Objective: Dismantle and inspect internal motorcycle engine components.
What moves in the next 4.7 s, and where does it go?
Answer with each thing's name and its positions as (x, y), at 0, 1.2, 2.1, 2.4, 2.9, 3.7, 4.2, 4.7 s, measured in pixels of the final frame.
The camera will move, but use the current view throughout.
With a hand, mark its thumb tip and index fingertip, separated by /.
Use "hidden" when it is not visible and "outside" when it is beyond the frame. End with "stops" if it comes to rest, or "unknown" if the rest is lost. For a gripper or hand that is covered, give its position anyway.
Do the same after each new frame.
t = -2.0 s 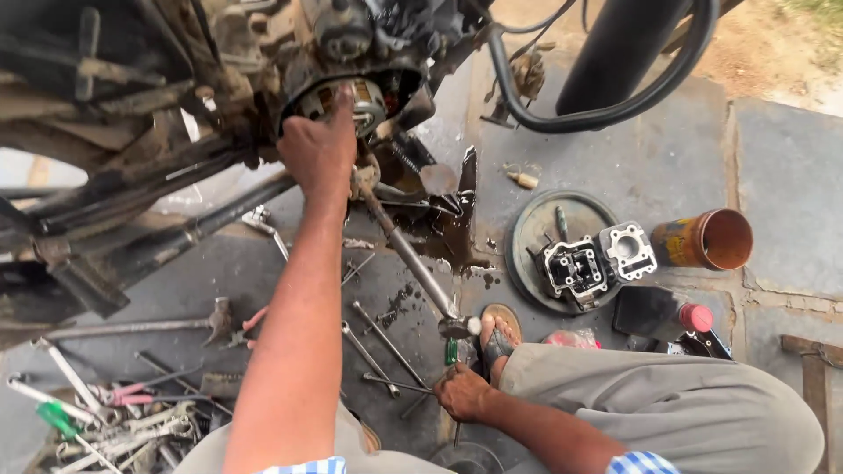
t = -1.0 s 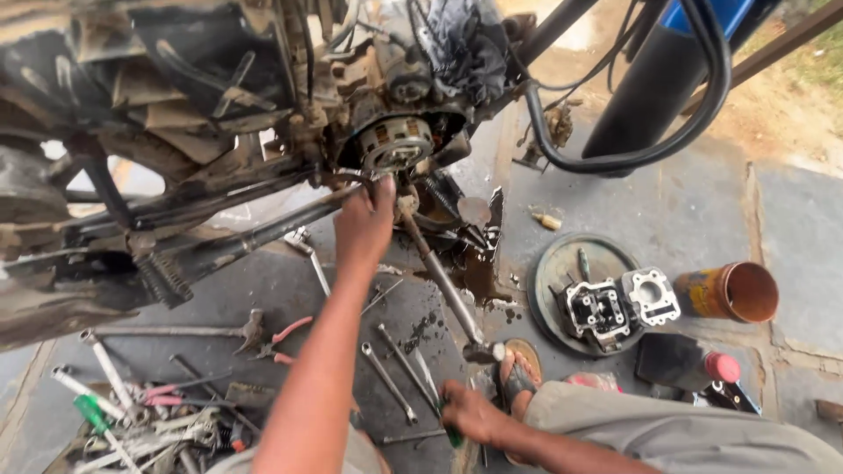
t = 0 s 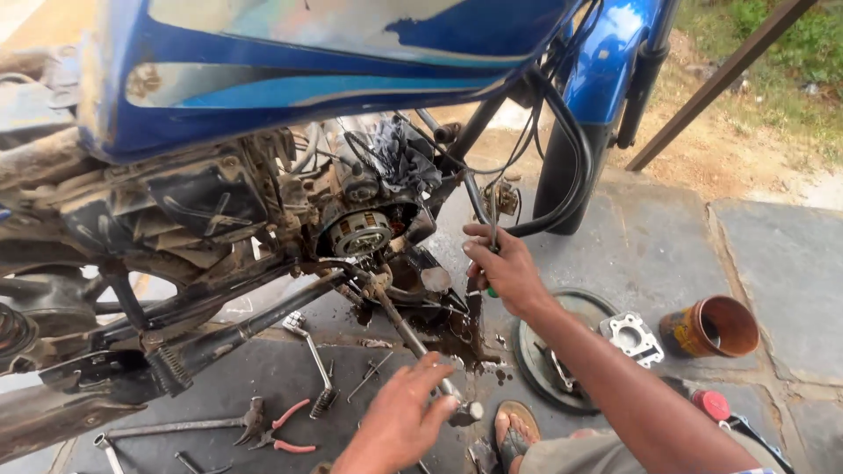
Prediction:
green-handled screwdriver: (491, 248) hidden hidden hidden hidden (390, 233) (372, 228) hidden
grey cloth rag: (403, 155) (404, 112) (671, 301) (464, 416) (458, 331) (368, 267) (374, 265) hidden
left hand: (446, 393)/(441, 359) (428, 147)/(425, 109) (634, 359)/(654, 340) (471, 382)/(459, 334) (422, 314)/(421, 306) (367, 249)/(343, 229) (369, 245)/(335, 231) (409, 274)/(405, 272)
right hand: (464, 254)/(464, 239) (736, 443)/(727, 430) (640, 339)/(621, 317) (480, 377)/(478, 368) (467, 427)/(453, 377) (396, 252)/(398, 233) (385, 246)/(382, 225) (387, 231)/(386, 213)

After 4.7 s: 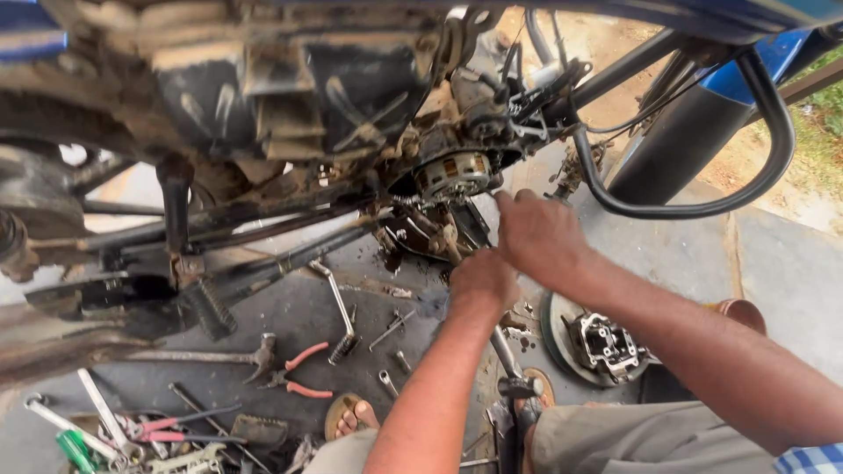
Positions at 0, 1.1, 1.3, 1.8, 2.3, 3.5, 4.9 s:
green-handled screwdriver: hidden (462, 188) (472, 181) (481, 190) (491, 200) hidden hidden
grey cloth rag: hidden (408, 323) (397, 344) (427, 334) (402, 353) (446, 347) (346, 381)
left hand: (511, 275)/(501, 270) (481, 329)/(482, 325) (482, 345)/(483, 329) (498, 358)/(492, 342) (481, 349)/(481, 342) (501, 374)/(502, 355) (429, 385)/(429, 378)
right hand: (508, 225)/(510, 204) (485, 187)/(485, 187) (488, 182)/(484, 178) (462, 168)/(466, 178) (501, 212)/(499, 199) (458, 203)/(456, 199) (414, 207)/(437, 189)

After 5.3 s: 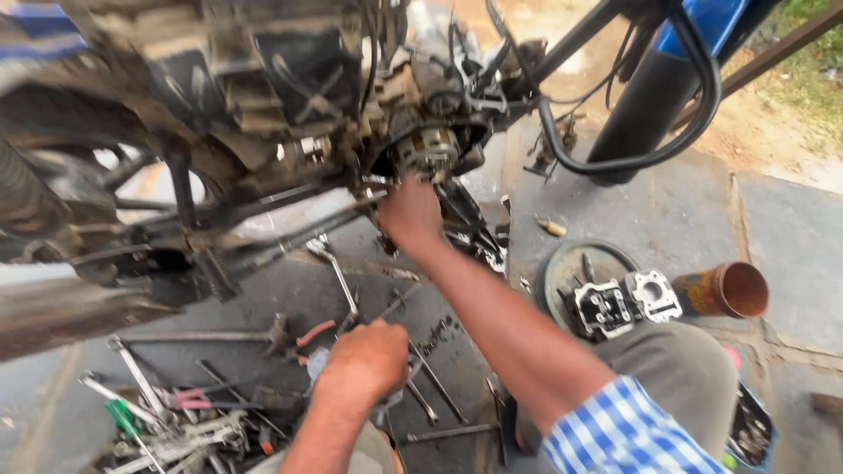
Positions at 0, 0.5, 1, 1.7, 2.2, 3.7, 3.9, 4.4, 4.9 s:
green-handled screwdriver: hidden (455, 208) hidden hidden hidden (447, 205) (433, 200) (430, 201) (447, 198)
grey cloth rag: (320, 365) (339, 352) (397, 323) (394, 340) (398, 350) (382, 346) (386, 346) (355, 333) (356, 321)
left hand: (395, 360)/(392, 349) (412, 367)/(404, 335) (422, 364)/(415, 324) (391, 343)/(385, 311) (383, 361)/(382, 340) (451, 359)/(450, 345) (460, 346)/(457, 338) (427, 333)/(425, 316) (425, 330)/(422, 309)
right hand: (393, 198)/(402, 190) (462, 221)/(465, 204) (470, 195)/(464, 181) (479, 204)/(468, 187) (474, 201)/(467, 178) (458, 228)/(459, 202) (433, 222)/(437, 199) (429, 223)/(438, 200) (440, 214)/(451, 198)

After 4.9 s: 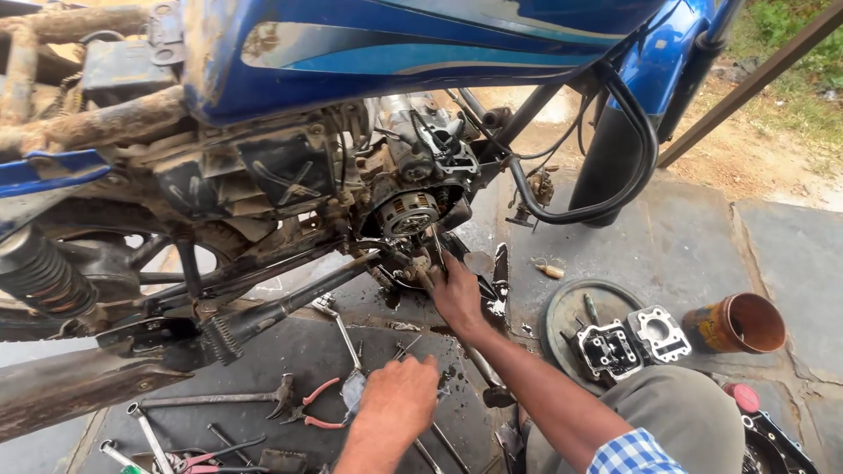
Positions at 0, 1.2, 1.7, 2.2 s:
green-handled screwdriver: (439, 252) (453, 283) (528, 327) (612, 377)
grey cloth rag: (354, 391) (459, 322) (453, 389) (503, 441)
left hand: (426, 394)/(421, 371) (448, 324)/(437, 311) (425, 364)/(437, 368) (487, 409)/(483, 401)
right hand: (433, 268)/(442, 251) (455, 327)/(447, 316) (473, 403)/(475, 385) (582, 375)/(579, 361)

